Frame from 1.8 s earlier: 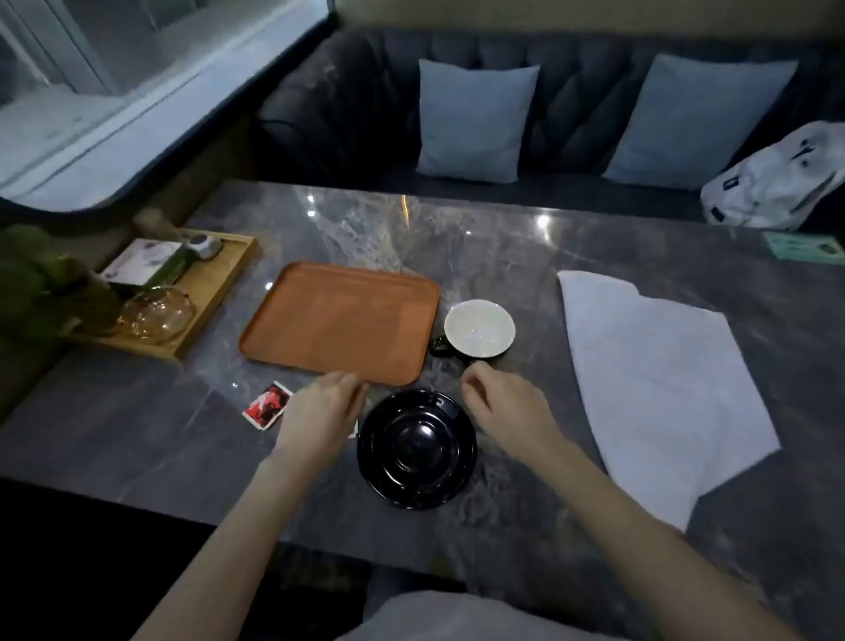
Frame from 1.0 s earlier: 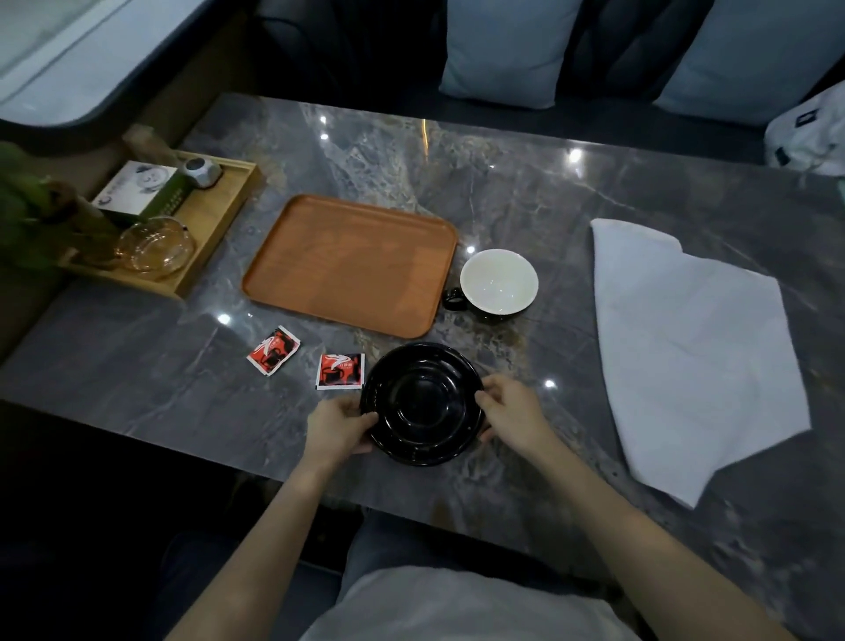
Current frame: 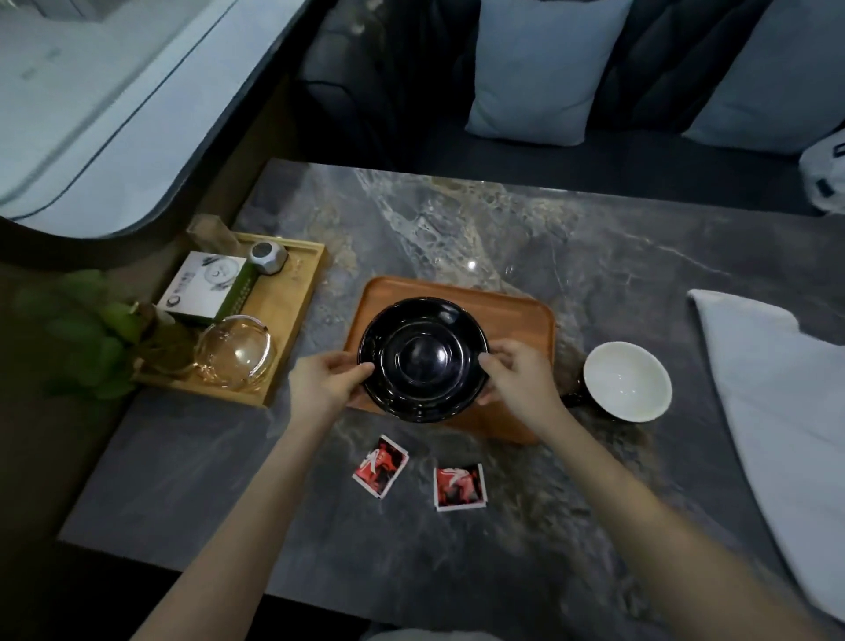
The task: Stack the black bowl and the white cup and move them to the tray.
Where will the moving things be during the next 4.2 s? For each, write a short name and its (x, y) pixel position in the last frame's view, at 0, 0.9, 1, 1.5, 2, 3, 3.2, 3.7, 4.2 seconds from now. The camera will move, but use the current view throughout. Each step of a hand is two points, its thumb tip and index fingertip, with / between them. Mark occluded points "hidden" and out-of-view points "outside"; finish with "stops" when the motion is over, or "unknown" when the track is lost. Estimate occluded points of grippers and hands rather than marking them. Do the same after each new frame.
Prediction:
black saucer: (422, 359) (395, 339) stops
black cup with white interior: (625, 383) (625, 383) (625, 383) (625, 383) (625, 383) (557, 322) (490, 304) (403, 325) (394, 326)
left hand: (371, 364)/(360, 362) (352, 346)/(342, 348) (354, 345)/(340, 350) (447, 339)/(433, 346) (582, 409)/(573, 368) (504, 360)/(500, 346) (444, 345)/(438, 324) (369, 363)/(367, 347) (358, 366)/(359, 349)
right hand: (482, 355)/(477, 349) (444, 336)/(442, 330) (444, 335)/(442, 329) (539, 330)/(530, 325) (664, 388)/(667, 347) (609, 320)/(576, 298) (534, 301)/(512, 272) (439, 318)/(437, 306) (428, 319)/(425, 307)

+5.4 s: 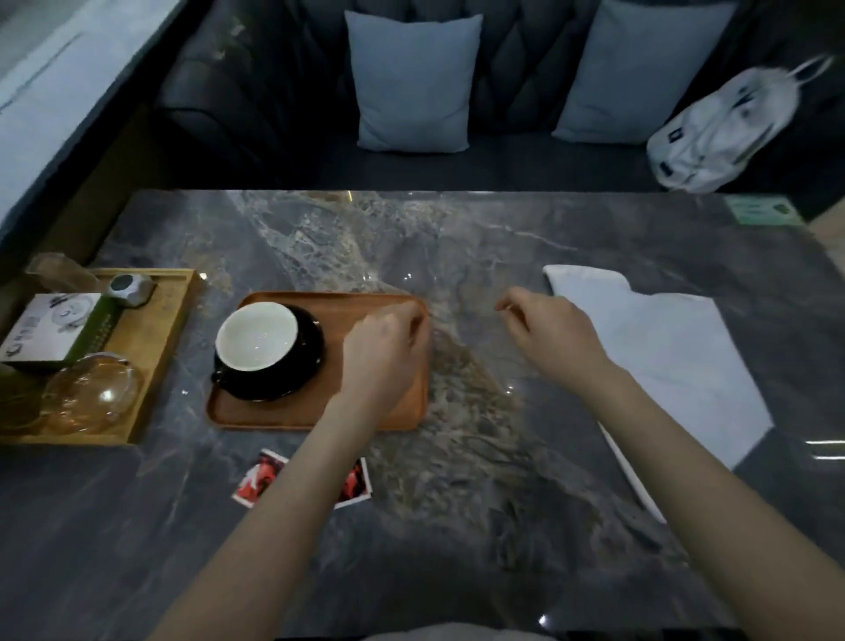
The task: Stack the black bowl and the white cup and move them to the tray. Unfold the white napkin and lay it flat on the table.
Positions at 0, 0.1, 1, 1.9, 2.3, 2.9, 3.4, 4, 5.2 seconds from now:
white cloth napkin: (667, 370) (667, 370) (586, 367) (549, 365) (552, 350) (556, 333) (608, 272) (637, 249) (561, 443)
left hand: (426, 316)/(412, 330) (497, 332)/(483, 345) (626, 451)/(609, 406) (619, 408)/(608, 392) (718, 494)/(651, 387) (638, 295)/(656, 313) (568, 237)/(577, 237) (595, 189)/(591, 216) (492, 291)/(490, 287)
right hand: (504, 304)/(499, 301) (571, 315)/(562, 308) (647, 438)/(644, 402) (633, 411)/(624, 419) (644, 359)/(638, 374) (663, 323)/(652, 292) (785, 169)/(817, 204) outside (667, 302)/(660, 297)

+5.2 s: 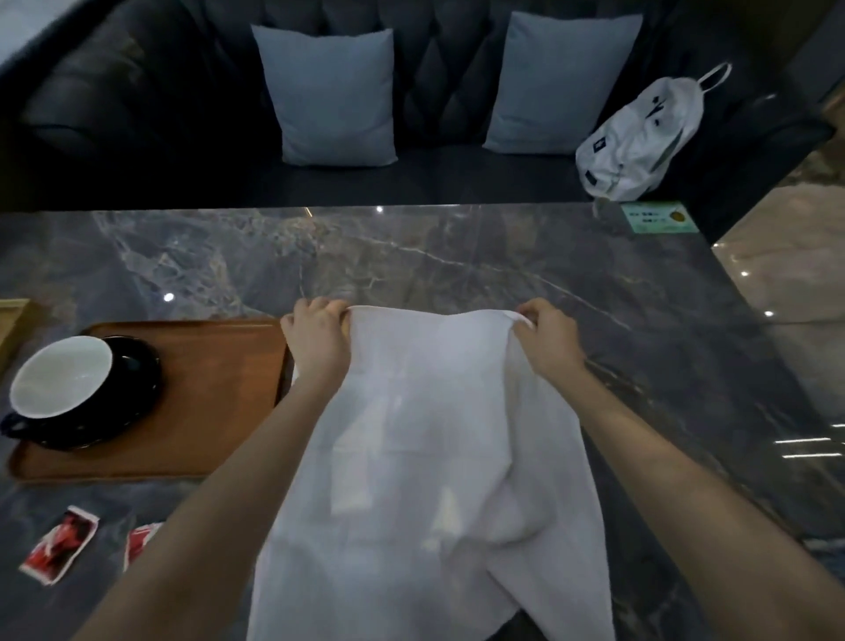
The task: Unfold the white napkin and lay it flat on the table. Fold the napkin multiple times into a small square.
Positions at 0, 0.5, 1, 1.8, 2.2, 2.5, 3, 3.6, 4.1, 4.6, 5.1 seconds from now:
white cloth napkin: (429, 476) (432, 465) (432, 450) (445, 450) (441, 448) (441, 448) (441, 448) (441, 448) (441, 448) (441, 442) (440, 403)
left hand: (337, 314)/(341, 309) (472, 414)/(460, 380) (462, 412)/(448, 381) (458, 416)/(447, 378) (420, 493)/(403, 448) (352, 474)/(326, 441) (458, 501)/(451, 458) (443, 404)/(440, 403) (410, 330)/(417, 309) (412, 335)/(412, 330) (392, 303)/(398, 295)
right hand: (523, 319)/(520, 314) (498, 320)/(504, 307) (560, 303)/(555, 305) (498, 435)/(512, 399) (471, 497)/(487, 451) (470, 497)/(487, 449) (521, 504)/(537, 455) (488, 395)/(483, 387) (479, 320)/(470, 304) (475, 324)/(469, 324) (491, 293)/(482, 294)

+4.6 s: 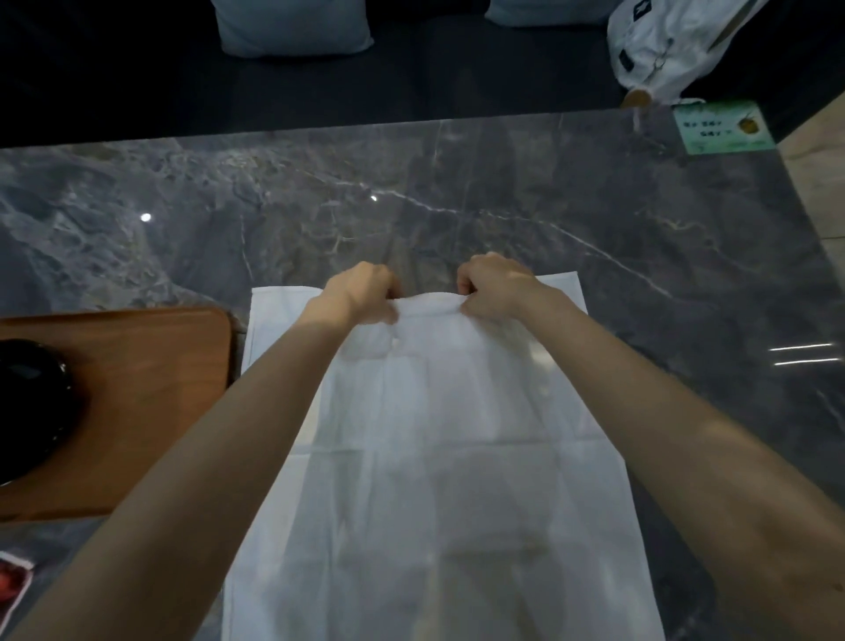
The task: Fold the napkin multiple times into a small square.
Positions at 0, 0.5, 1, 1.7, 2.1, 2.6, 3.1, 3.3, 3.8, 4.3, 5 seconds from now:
white cloth napkin: (430, 449) (424, 426) (421, 500) (423, 489) (424, 490) (424, 492) (425, 496) (424, 493) stops
left hand: (392, 315)/(391, 306) (358, 288)/(364, 279) (362, 513)/(388, 495) (379, 598)/(401, 565) (381, 588)/(386, 588) (381, 596)/(381, 604) (380, 601)/(381, 609) (383, 606)/(384, 606) (255, 622)/(261, 612) (303, 630)/(312, 591) (432, 568)/(432, 512)
right hand: (471, 300)/(464, 299) (492, 271)/(480, 272) (500, 492)/(489, 506) (487, 575)/(470, 569) (455, 587)/(460, 600) (446, 595)/(457, 609) (443, 607)/(458, 624) (433, 614)/(430, 597) (426, 598)/(423, 581) (430, 605)/(421, 585) (552, 563)/(538, 554)

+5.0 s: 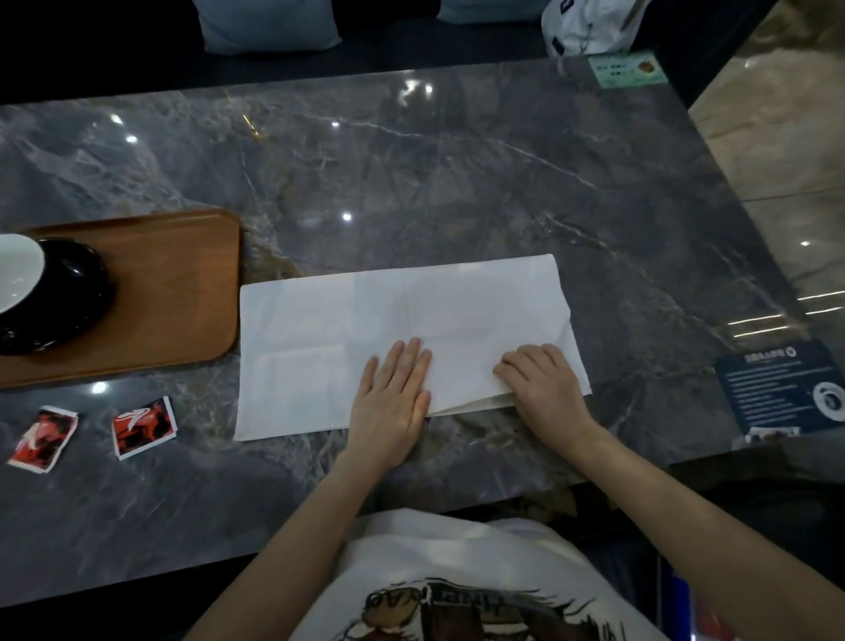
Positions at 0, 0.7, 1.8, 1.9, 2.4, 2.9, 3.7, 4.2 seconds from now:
white cloth napkin: (409, 344) (399, 338) (403, 339) (403, 339) (403, 339) (403, 339) (432, 342) (436, 335)
left hand: (421, 392)/(418, 358) (424, 382)/(413, 347) (411, 312)/(394, 271) (415, 319)/(399, 267) (413, 302)/(399, 267) (414, 305)/(398, 268) (450, 317)/(433, 268) (313, 307)/(290, 278)
right hand: (515, 368)/(505, 369) (567, 368)/(565, 381) (398, 297)/(402, 267) (384, 295)/(390, 264) (505, 269)/(524, 243) (418, 310)/(429, 275) (423, 299)/(428, 262) (412, 315)/(426, 274)

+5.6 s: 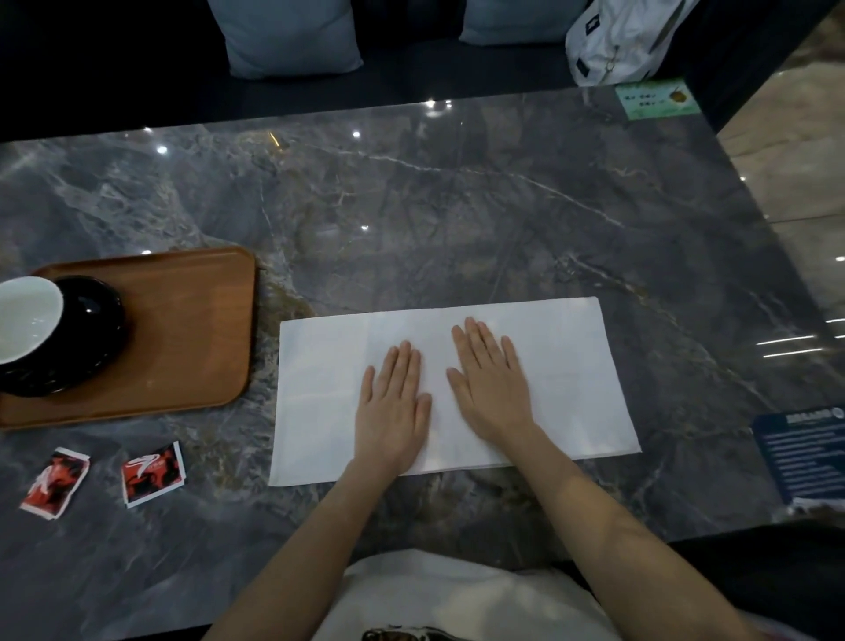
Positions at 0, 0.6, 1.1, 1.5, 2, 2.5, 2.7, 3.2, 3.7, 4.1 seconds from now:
white cloth napkin: (449, 389) (417, 385) (415, 384) (421, 386) (379, 392) (355, 380) (331, 382) (328, 388) (329, 385) (336, 376)
left hand: (427, 389)/(411, 345) (430, 388)/(419, 348) (443, 394)/(431, 350) (447, 388)/(431, 347) (465, 359)/(446, 310) (348, 387)/(351, 341) (298, 420)/(307, 391) (241, 449)/(254, 452) (247, 451)/(237, 454) (293, 386)/(294, 364)
right hand: (455, 366)/(461, 321) (549, 352)/(582, 327) (556, 334)/(559, 337) (559, 319)/(559, 318) (455, 275)/(456, 274) (339, 268)/(339, 277) (290, 274)/(293, 283) (258, 307)/(264, 313) (268, 308)/(269, 302) (297, 339)/(293, 314)

